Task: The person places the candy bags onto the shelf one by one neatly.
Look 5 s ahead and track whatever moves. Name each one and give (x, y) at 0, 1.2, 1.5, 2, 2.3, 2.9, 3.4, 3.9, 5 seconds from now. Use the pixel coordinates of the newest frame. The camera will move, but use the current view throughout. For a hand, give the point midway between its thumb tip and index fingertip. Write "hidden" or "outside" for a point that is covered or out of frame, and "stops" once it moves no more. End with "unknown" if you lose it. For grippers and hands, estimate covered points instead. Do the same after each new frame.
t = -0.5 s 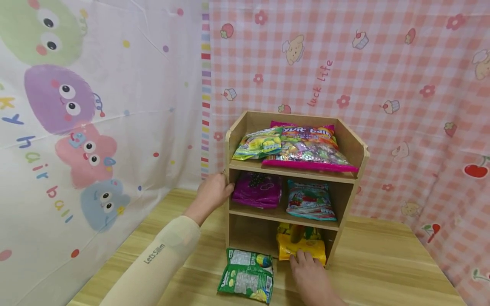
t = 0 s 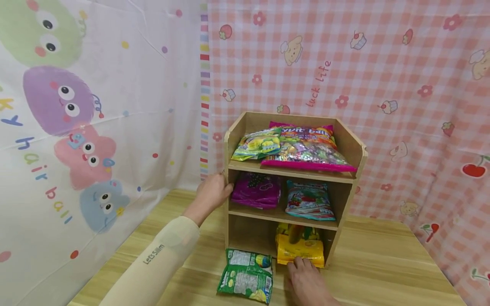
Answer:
right hand: (285, 272) (286, 259) (290, 257) (290, 255) (291, 255) (302, 248) (320, 241) (335, 222) (337, 213)

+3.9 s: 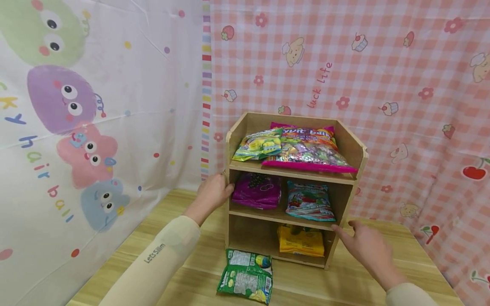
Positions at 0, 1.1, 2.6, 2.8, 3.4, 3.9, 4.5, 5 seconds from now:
left hand: (229, 187) (229, 188) (228, 197) (228, 202) (227, 232) (230, 255) (233, 253) (236, 257)

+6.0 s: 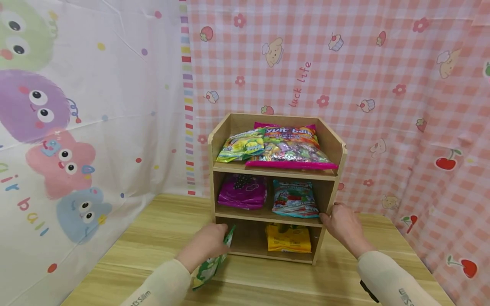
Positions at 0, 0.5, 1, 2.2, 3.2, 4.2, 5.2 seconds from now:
green Fox's candy bag: (213, 262) (230, 283) (230, 283) (232, 284) (238, 266) (241, 243) (241, 244)
left hand: (229, 239) (221, 251) (221, 259) (222, 263) (222, 253) (225, 241) (231, 246)

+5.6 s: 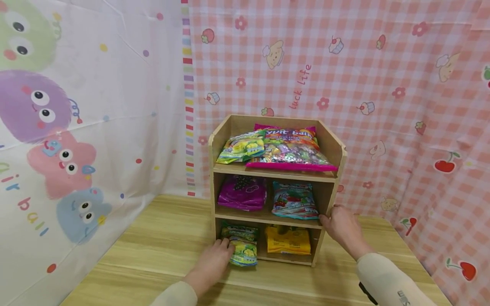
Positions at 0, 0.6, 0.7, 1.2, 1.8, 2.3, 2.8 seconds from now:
left hand: (227, 250) (230, 247) (232, 248) (232, 247) (242, 255) stops

